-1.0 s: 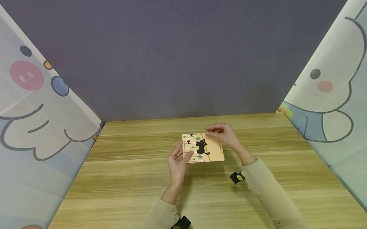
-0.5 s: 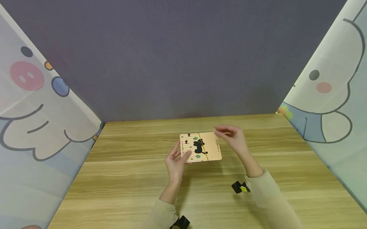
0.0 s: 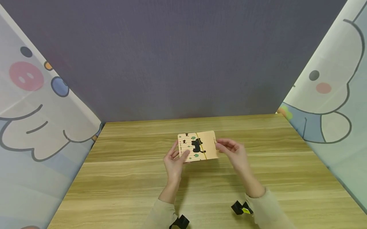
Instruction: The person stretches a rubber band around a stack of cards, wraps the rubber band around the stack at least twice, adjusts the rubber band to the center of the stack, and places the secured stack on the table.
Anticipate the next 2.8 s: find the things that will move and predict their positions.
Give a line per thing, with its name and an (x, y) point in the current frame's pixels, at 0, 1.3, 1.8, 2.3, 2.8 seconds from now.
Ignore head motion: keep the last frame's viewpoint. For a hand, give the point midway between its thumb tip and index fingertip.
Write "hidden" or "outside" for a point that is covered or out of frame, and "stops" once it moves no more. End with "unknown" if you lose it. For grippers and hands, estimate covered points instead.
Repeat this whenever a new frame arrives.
right hand: (218, 145) (207, 164) (201, 166) (206, 164) (201, 164)

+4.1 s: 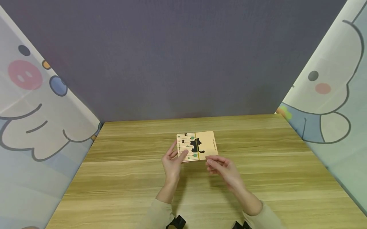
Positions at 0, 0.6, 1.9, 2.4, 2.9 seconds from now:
left hand: (180, 149) (181, 147) (182, 140) stops
right hand: (210, 163) (223, 145) (212, 137) stops

